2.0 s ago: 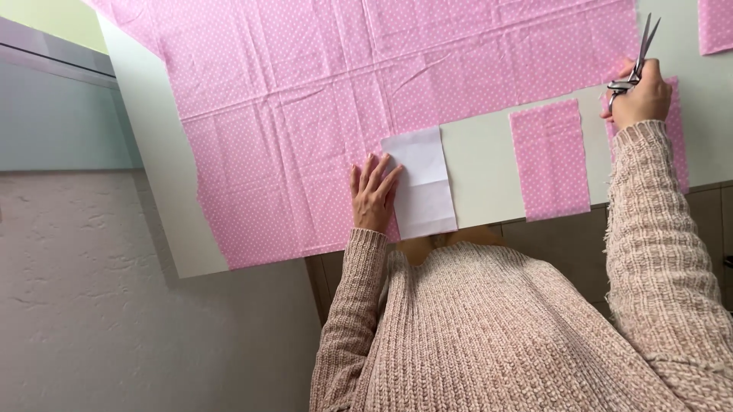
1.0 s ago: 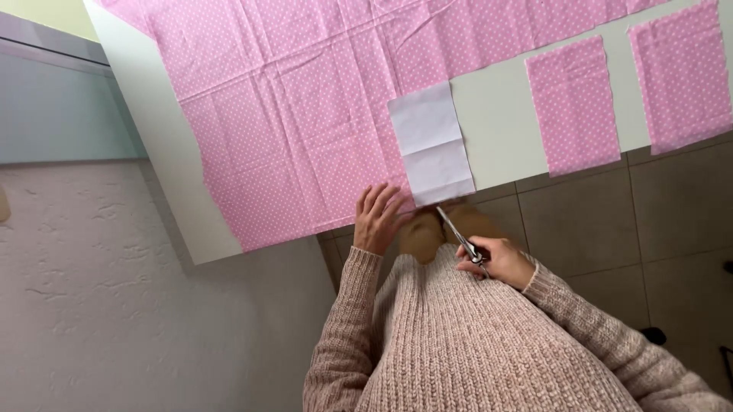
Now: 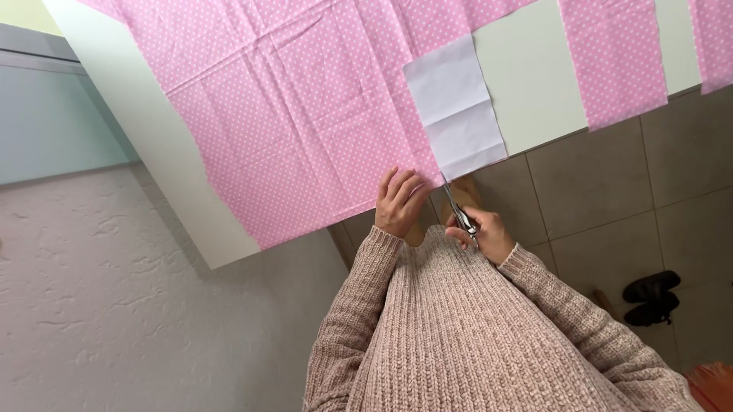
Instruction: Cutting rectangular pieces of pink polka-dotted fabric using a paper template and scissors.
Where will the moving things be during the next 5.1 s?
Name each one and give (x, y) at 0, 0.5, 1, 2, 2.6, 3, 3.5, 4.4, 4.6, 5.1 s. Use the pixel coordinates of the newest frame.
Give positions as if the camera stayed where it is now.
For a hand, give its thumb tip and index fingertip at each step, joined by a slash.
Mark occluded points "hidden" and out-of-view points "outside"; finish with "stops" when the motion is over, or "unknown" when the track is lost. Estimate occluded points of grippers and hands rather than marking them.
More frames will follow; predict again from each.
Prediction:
metal scissors: (457, 211) (457, 210) (455, 205) (448, 190) (447, 182) (444, 175) (440, 167) (434, 145) (431, 142) (425, 129)
right hand: (446, 233)/(449, 229) (441, 229)/(450, 229) (440, 224)/(450, 226) (431, 208)/(442, 211) (430, 199)/(439, 203) (428, 191)/(442, 201) (424, 183)/(439, 194) (415, 159)/(435, 175) (414, 158)/(427, 168) (407, 144)/(421, 158)

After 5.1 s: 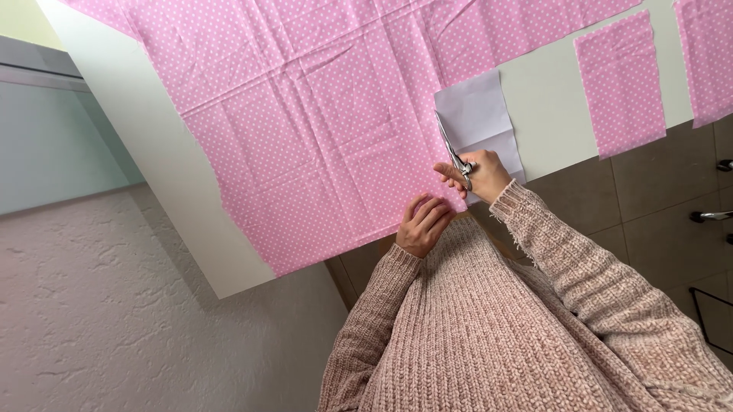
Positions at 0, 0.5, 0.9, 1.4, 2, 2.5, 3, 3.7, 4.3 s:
metal scissors: (455, 156) (450, 147) (449, 141) (451, 138) (620, 115) (571, 74) (573, 63) (563, 53) (554, 57)
left hand: (448, 219)/(453, 208) (447, 218)/(452, 208) (447, 219)/(452, 209) (449, 220)/(454, 209) (429, 185)/(425, 171) (506, 118)/(483, 92) (516, 118)/(481, 96) (521, 120)/(482, 99) (523, 120)/(481, 100)
right hand: (437, 170)/(447, 183) (432, 161)/(443, 172) (429, 156)/(442, 167) (432, 154)/(445, 165) (601, 137)/(602, 139) (568, 100)/(587, 92) (581, 90)/(594, 79) (580, 84)/(584, 57) (568, 88)/(577, 65)

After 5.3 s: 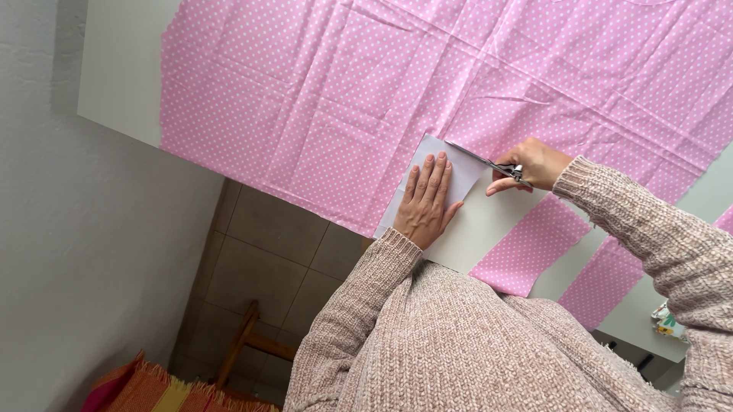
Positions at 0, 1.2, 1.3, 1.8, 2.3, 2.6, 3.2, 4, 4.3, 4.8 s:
metal scissors: (496, 166) (477, 149) (479, 148) (516, 164) (505, 254) (503, 256) (498, 172) (502, 166) stops
white paper template: (431, 191) (431, 191) (431, 191) (436, 188) (413, 183) (405, 174) (338, 115) (276, 73) stops
pink polka-dot fabric rectangle: hidden hidden hidden hidden hidden hidden (415, 160) (390, 166) (461, 181) (513, 206)
left hand: (462, 202)/(445, 161) (465, 202)/(448, 162) (465, 203)/(448, 162) (457, 193)/(445, 159) (414, 147)/(411, 119) (412, 133)/(413, 114) (329, 62)/(331, 56) (420, 134)/(422, 120) (510, 142)/(512, 132) (543, 163)/(545, 150)
right hand: (490, 193)/(504, 188) (475, 177)/(492, 166) (476, 178)/(493, 166) (502, 194)/(517, 183) (489, 267)/(505, 246) (497, 263)/(506, 242) (482, 199)/(506, 169) (400, 177)/(454, 163) (448, 212)/(463, 204) (517, 235)/(518, 228)

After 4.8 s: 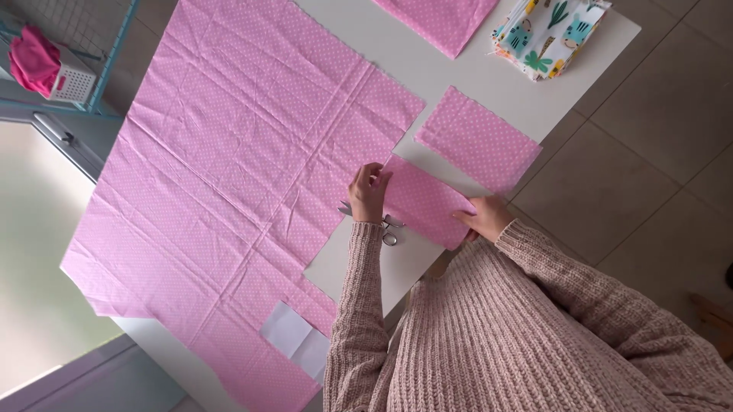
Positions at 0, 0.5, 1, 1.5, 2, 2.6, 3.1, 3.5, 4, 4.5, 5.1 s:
metal scissors: (380, 222) (380, 222) (380, 222) (380, 222) (380, 222) (380, 222) (380, 222) (380, 222) (380, 222) (402, 198) (411, 238)
pink polka-dot fabric rectangle: (426, 204) (449, 193) (480, 139) (493, 133) (462, 54) (442, 4) (448, 11) stops
left hand: (390, 173)/(379, 168) (421, 167)/(411, 160) (444, 106)/(439, 96) (463, 105)/(444, 88) (414, 14)/outside outside (399, 93)/(392, 70) (399, 267)/(401, 261) (370, 340)/(362, 329) (320, 369)/(300, 362) (317, 342)/(296, 329)
right hand: (452, 214)/(452, 201) (474, 186)/(490, 165) (513, 157)/(515, 160) (521, 142)/(538, 139) (492, 82)/(487, 71) outside (408, 11)/outside (420, 24)/outside (421, 229)/(423, 206) (413, 200)/(422, 190) (421, 236)/(410, 221)

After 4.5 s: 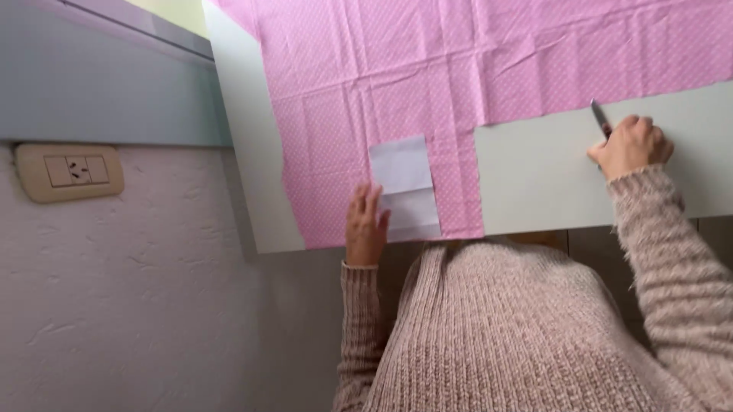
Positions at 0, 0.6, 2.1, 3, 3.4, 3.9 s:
metal scissors: (607, 129) (589, 169) (683, 160) stops
left hand: (388, 210)/(379, 188) (412, 185)/(410, 155) outside outside outside outside
right hand: (607, 142)/(630, 138) (583, 180)/(590, 157) outside outside outside outside

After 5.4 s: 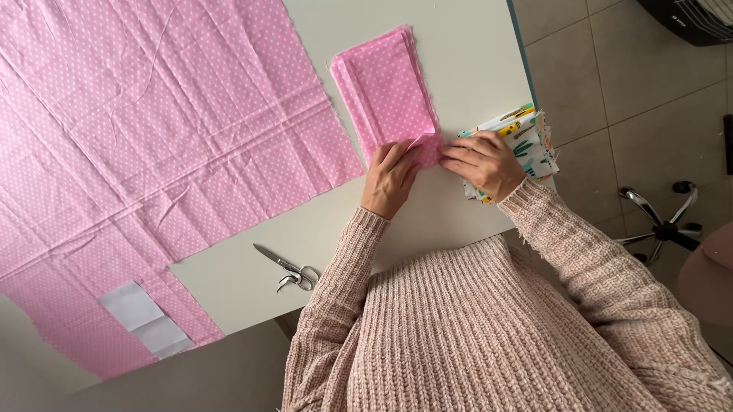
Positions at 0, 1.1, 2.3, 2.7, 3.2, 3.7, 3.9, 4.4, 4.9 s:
left hand: (416, 167)/(419, 145) (420, 164)/(422, 145) (420, 167)/(419, 153) (423, 168)/(423, 155) (416, 165)/(417, 157) (425, 171)/(423, 150) (418, 162)/(420, 144) (433, 169)/(430, 154) (420, 163)/(421, 151)
right hand: (455, 165)/(445, 160) (445, 164)/(437, 153) (458, 166)/(459, 160) (454, 189)/(455, 179) (450, 169)/(443, 161) (452, 169)/(439, 161) (456, 169)/(440, 155) (459, 164)/(456, 155) (460, 164)/(459, 159)

